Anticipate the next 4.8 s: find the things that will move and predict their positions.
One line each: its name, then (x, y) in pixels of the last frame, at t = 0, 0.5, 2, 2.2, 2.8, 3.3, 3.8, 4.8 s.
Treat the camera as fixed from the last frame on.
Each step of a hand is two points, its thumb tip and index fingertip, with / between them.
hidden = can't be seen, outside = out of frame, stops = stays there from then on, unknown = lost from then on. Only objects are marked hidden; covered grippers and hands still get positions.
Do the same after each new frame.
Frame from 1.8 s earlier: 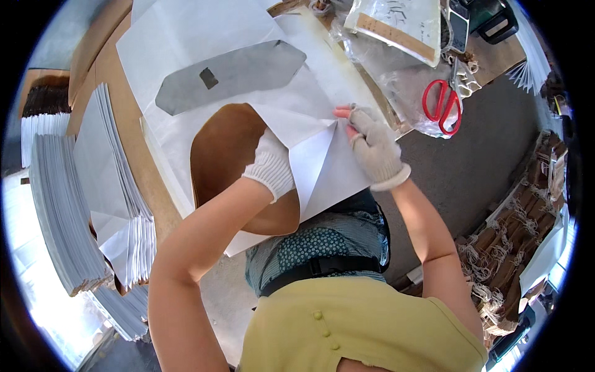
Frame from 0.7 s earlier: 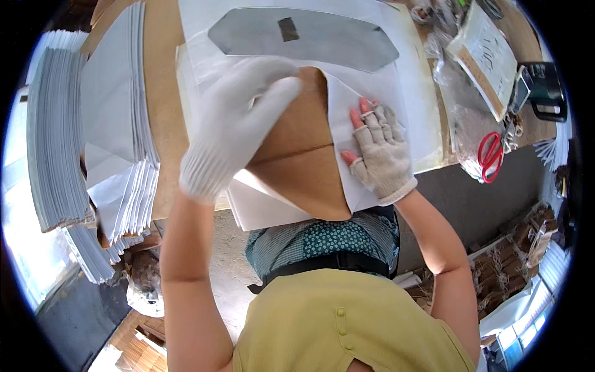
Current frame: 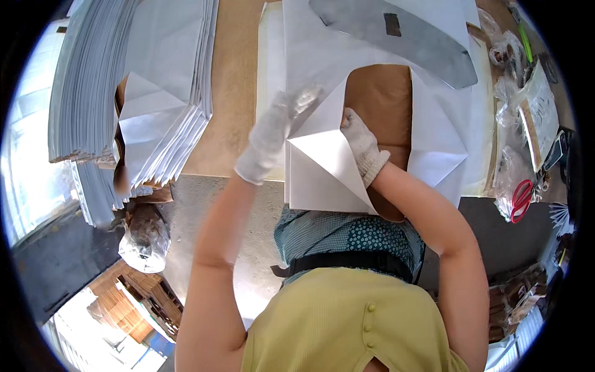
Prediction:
grey metal template plate: (400, 33) (400, 33) (378, 145) (375, 143) (373, 142) (378, 120) (369, 136) (375, 145)
white paper bag with brown lining: (377, 88) (374, 94) (377, 86) (374, 92) (366, 102) (369, 94) (367, 91) (376, 73)
left hand: (295, 97)/(317, 90) (332, 119)/(316, 88) (304, 160)/(305, 147) (301, 160)/(303, 149) (337, 170)/(339, 163) (354, 118)/(343, 92) (362, 129)/(371, 119) (299, 133)/(293, 112)
right hand: (321, 132)/(318, 124) (393, 172)/(382, 152) (452, 150)/(451, 139) (453, 144)/(454, 132) (435, 174)/(435, 152) (425, 145)/(429, 104) (434, 152)/(434, 119) (447, 137)/(443, 116)

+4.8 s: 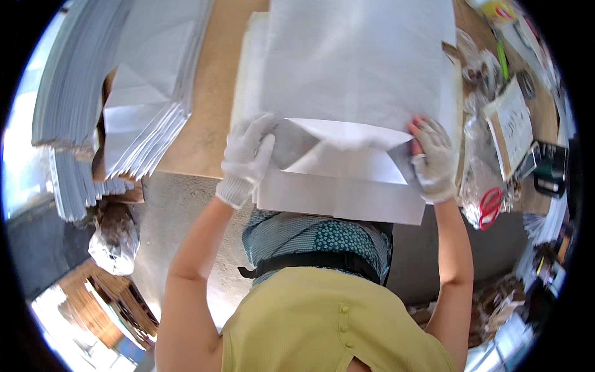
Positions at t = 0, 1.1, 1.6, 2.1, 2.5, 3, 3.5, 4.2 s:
grey metal template plate: (344, 152) (393, 53) stops
white paper bag with brown lining: (351, 84) (141, 68) (144, 71) (146, 65) stops
white paper bag with brown lining: hidden (322, 76) (322, 76) (326, 83) (341, 73) (347, 65) (347, 60) (363, 48)
left hand: (269, 137)/(266, 117) (76, 137)/(80, 138) (80, 157)/(75, 161) (231, 170)/(242, 165) (248, 127)/(247, 139) (263, 101)/(254, 111) (322, 105)/(311, 88) (339, 87)/(352, 64)
right hand: (415, 144)/(412, 124) (461, 161)/(465, 147) (396, 232)/(416, 199) (414, 209)/(418, 197) (451, 150)/(444, 143) (424, 113)/(425, 117) (364, 93)/(377, 67) (427, 103)/(434, 89)

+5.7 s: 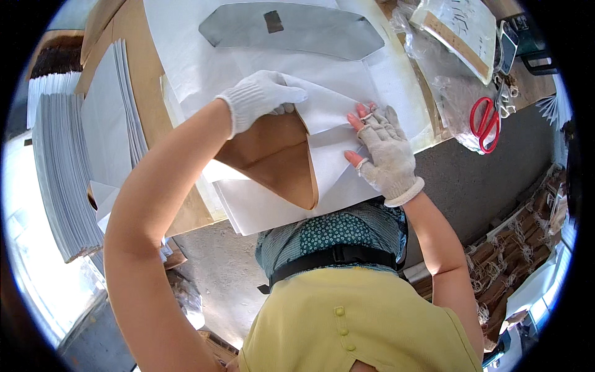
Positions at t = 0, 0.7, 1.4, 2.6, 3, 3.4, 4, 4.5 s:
white paper bag with brown lining: (274, 84) (269, 94) (270, 100) (301, 52) (306, 53) (305, 51) (291, 49) (266, 52)
left hand: (312, 96)/(302, 102) (299, 82)/(296, 91) (300, 93)/(287, 93) (368, 238)/(354, 193) (389, 243)/(376, 195) (387, 246)/(388, 200) (379, 253)/(374, 210) (175, 176)/(176, 121)
right hand: (351, 150)/(353, 114) (351, 144)/(350, 111) (346, 156)/(338, 119) (334, 162)/(333, 119) (329, 159)/(327, 117) (331, 157)/(327, 116) (328, 157)/(327, 115) (323, 159)/(322, 115)

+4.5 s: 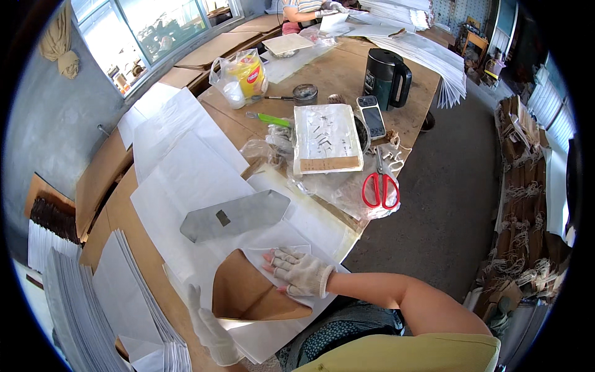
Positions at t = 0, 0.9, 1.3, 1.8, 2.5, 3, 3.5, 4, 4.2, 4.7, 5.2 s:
white paper bag with brown lining: (223, 242) (216, 239) (215, 258) (217, 282) (225, 280) (231, 273) (230, 262) (212, 239) (203, 240) (215, 242) (220, 252)
left hand: (198, 309)/(191, 288) (201, 307)/(214, 289) (196, 315)/(205, 299) (187, 318)/(204, 302) (224, 309)/(211, 298) (240, 284)/(218, 274) (254, 291)/(230, 276) (262, 284)/(247, 263) (262, 289)/(246, 270) (267, 285)/(251, 267) (250, 314)/(222, 300)
right hand: (281, 287)/(268, 264) (254, 283)/(243, 253) (255, 286)/(239, 262) (249, 319)/(242, 313) (268, 291)/(255, 285) (294, 330)/(279, 330) (266, 277)/(250, 258) (255, 264)/(239, 246) (284, 280)/(262, 268) (296, 307)/(277, 283) (267, 287)/(252, 262)

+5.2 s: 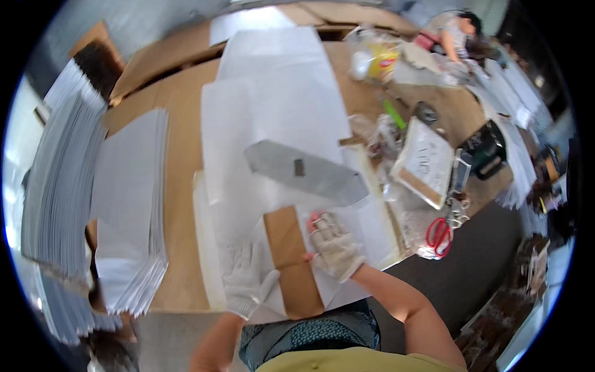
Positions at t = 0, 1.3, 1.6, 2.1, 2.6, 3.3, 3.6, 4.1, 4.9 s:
grey metal template plate: (306, 172) (291, 267) (289, 265) (287, 258) (285, 255) (278, 259) (278, 259) (291, 259) (311, 217)
white paper bag with brown lining: (284, 195) (282, 218) (284, 217) (282, 224) (282, 220) (277, 217) (277, 218) (285, 216) (258, 197)
left hand: (275, 273)/(254, 245) (234, 294)/(230, 282) (232, 287)/(228, 282) (265, 282)/(263, 279) (267, 274)/(262, 265) (264, 256)/(269, 247) (278, 270)/(280, 261) (271, 251)/(269, 238) (176, 275)/(175, 265)
right hand: (308, 255)/(311, 223) (345, 254)/(345, 239) (339, 245)/(342, 232) (335, 234)/(331, 220) (328, 257)/(322, 236) (330, 249)/(319, 228) (316, 250)/(306, 235) (284, 248)/(277, 233) (372, 202)/(371, 194)

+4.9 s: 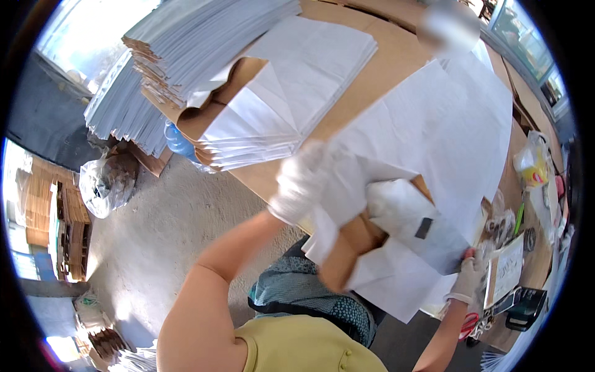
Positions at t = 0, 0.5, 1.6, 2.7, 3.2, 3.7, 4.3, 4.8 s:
grey metal template plate: (418, 223) (437, 188) stops
white paper bag with brown lining: (404, 172) (273, 82) (296, 71) stops
white paper bag with brown lining: (404, 284) (404, 284) (404, 200) (405, 190) (422, 180) (414, 205) (408, 198) (395, 205)
left hand: (324, 159)/(328, 151) (189, 73)/(189, 78) (342, 195)/(336, 200) (385, 200)/(386, 184) (407, 205)/(422, 191) (379, 295)/(373, 287) (415, 258)/(418, 253) (425, 226)/(417, 220)
right hand: (466, 254)/(467, 249) (456, 277)/(467, 263) (467, 273)/(467, 269) (393, 202)/(405, 187) (454, 243)/(463, 236) (448, 260)/(451, 254) (431, 277)/(438, 265) (396, 278)/(407, 261)

